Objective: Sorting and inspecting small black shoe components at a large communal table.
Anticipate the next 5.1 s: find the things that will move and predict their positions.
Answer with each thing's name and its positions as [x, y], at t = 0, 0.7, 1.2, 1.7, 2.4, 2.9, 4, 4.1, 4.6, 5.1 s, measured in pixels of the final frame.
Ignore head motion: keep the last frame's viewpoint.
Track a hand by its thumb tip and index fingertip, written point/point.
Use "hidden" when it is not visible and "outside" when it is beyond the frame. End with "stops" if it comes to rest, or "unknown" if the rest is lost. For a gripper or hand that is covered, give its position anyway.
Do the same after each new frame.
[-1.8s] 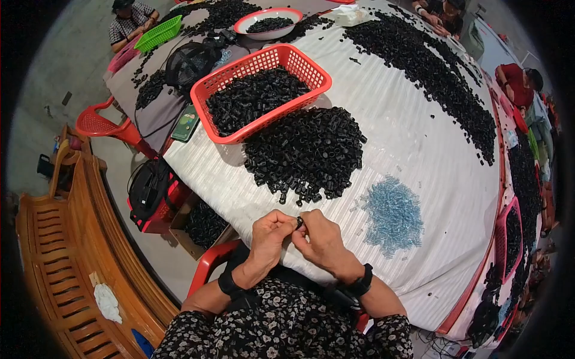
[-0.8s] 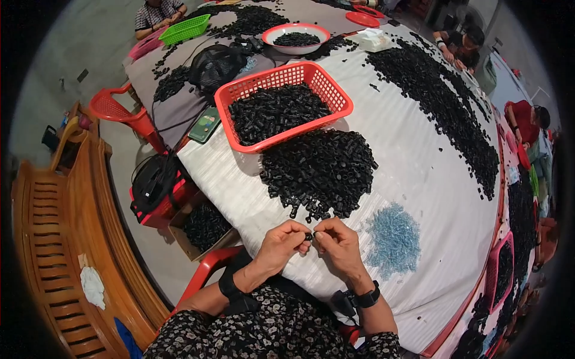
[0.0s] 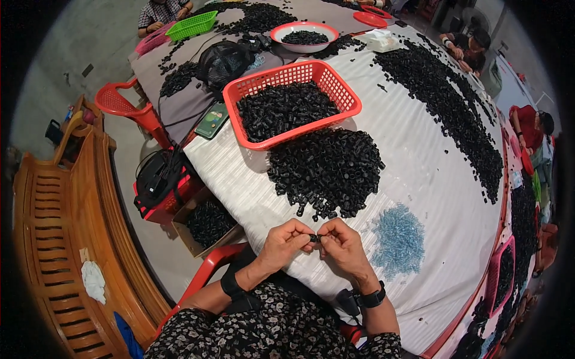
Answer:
small black plastic cap: [314, 238] [309, 237] [312, 239] [314, 242] hidden hidden [309, 228] [311, 228] [288, 212] hidden
left hand: [307, 235]/[311, 234] [301, 235]/[308, 234] [306, 237]/[311, 234] [309, 243]/[310, 240] [312, 240]/[310, 239] [313, 238]/[310, 239] [307, 232]/[313, 221] [311, 234]/[315, 221] [293, 219]/[288, 206] [259, 126]/[249, 106]
right hand: [322, 238]/[321, 235] [330, 245]/[319, 238] [327, 241]/[325, 234] [321, 243]/[322, 239] [313, 250]/[313, 235] [311, 246]/[313, 233] [368, 232]/[369, 226] [372, 231]/[372, 227] [366, 222]/[369, 216] [358, 218]/[363, 216]

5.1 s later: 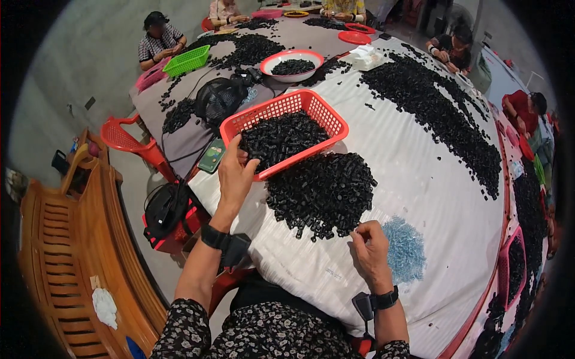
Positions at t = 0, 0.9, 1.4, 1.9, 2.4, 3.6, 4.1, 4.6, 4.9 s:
small black plastic cap: hidden [310, 212] [324, 241] [328, 249] [322, 251] [325, 270] [326, 269] [328, 261] [327, 262]
left hand: [255, 158]/[244, 141] [307, 217]/[309, 213] [320, 247]/[323, 239] [324, 255]/[328, 245] [318, 248]/[320, 244] [322, 268]/[321, 268] [322, 266]/[320, 267] [323, 259]/[323, 259] [322, 260]/[321, 259]
right hand: [354, 234]/[359, 232] [361, 228]/[364, 225] [349, 240]/[347, 237] [334, 255]/[334, 253] [337, 249]/[339, 246] [327, 274]/[332, 272] [328, 272]/[333, 270] [334, 258]/[337, 258] [332, 262]/[336, 262]

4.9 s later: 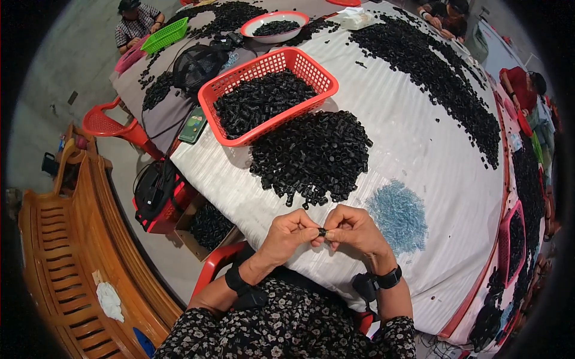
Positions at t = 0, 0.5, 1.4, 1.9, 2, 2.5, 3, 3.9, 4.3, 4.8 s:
small black plastic cap: [322, 232] [322, 239] [304, 232] [307, 233] [307, 233] [308, 228] [309, 225] hidden hidden hidden
left hand: [315, 230]/[315, 229] [319, 238]/[318, 236] [299, 231]/[305, 230] [301, 231]/[308, 229] [301, 231]/[308, 230] [302, 227]/[307, 226] [304, 225]/[309, 221] [312, 228]/[311, 227] [312, 229]/[310, 230] [312, 224]/[312, 225]
right hand: [327, 233]/[331, 232] [325, 241]/[334, 239] [339, 232]/[345, 226] [341, 202]/[342, 195] [340, 201]/[342, 194] [339, 211]/[339, 208] [326, 221]/[323, 214] [317, 233]/[317, 227] [312, 238]/[313, 220] [314, 238]/[319, 223]

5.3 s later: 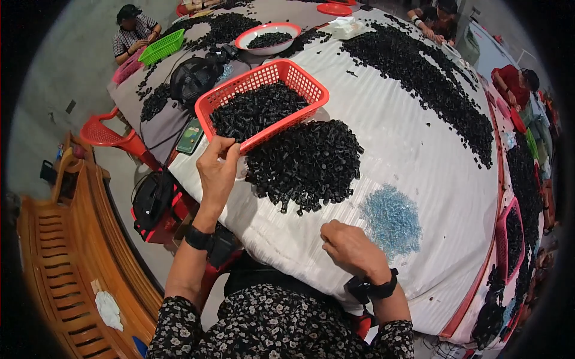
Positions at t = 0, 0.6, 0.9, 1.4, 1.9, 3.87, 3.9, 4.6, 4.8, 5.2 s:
left hand: [235, 145]/[233, 144] [254, 156]/[251, 144] [313, 213]/[316, 208] [313, 224]/[312, 218] [311, 228]/[311, 222] [173, 172]/[183, 143] [172, 170]/[180, 141] [179, 180]/[195, 160] [189, 182]/[199, 155] [189, 187]/[199, 157]
right hand: [327, 244]/[334, 238] [338, 212]/[339, 208] [340, 206]/[345, 206] [338, 210]/[340, 211] [325, 224]/[327, 224] [262, 257]/[274, 256] [261, 258]/[274, 257] [242, 238]/[262, 238] [258, 251]/[265, 244] [262, 268]/[264, 259]

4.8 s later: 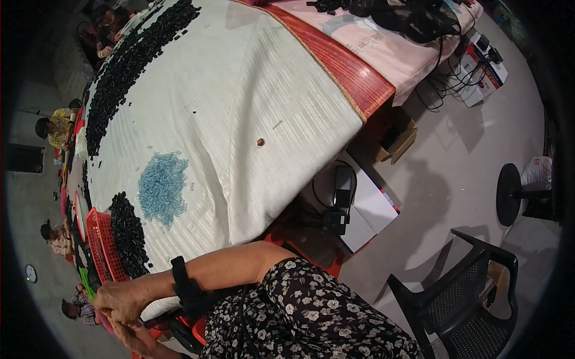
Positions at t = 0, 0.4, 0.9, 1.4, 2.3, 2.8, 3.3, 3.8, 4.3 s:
left hand: [115, 321]/[107, 309] [117, 323]/[108, 310] [113, 322]/[106, 308] [113, 323]/[107, 307] [119, 327]/[110, 308] [121, 327]/[117, 319] [121, 331]/[111, 312] [118, 330]/[111, 312] [122, 335]/[112, 313]

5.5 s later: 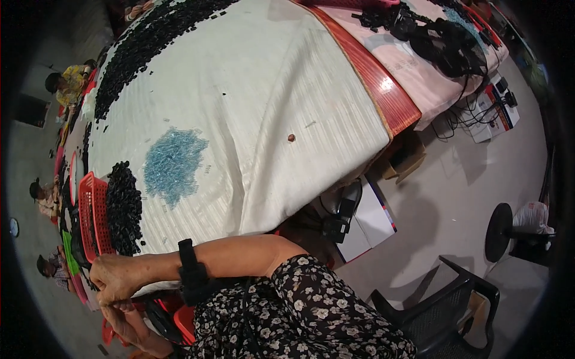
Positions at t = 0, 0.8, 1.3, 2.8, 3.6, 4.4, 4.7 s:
small black plastic cap: hidden hidden [136, 281] [139, 272] [140, 269] stops
left hand: [106, 310]/[103, 295] [124, 293]/[134, 295] [131, 282]/[138, 282] [136, 273]/[140, 274] [136, 270]/[143, 271] [138, 271]/[140, 269] [140, 268]/[142, 264]
right hand: [109, 301]/[115, 290] [121, 291]/[136, 285] [134, 278]/[145, 271] [146, 184]/[148, 181] [149, 194]/[148, 190] [148, 208]/[144, 206] [146, 234]/[147, 230]

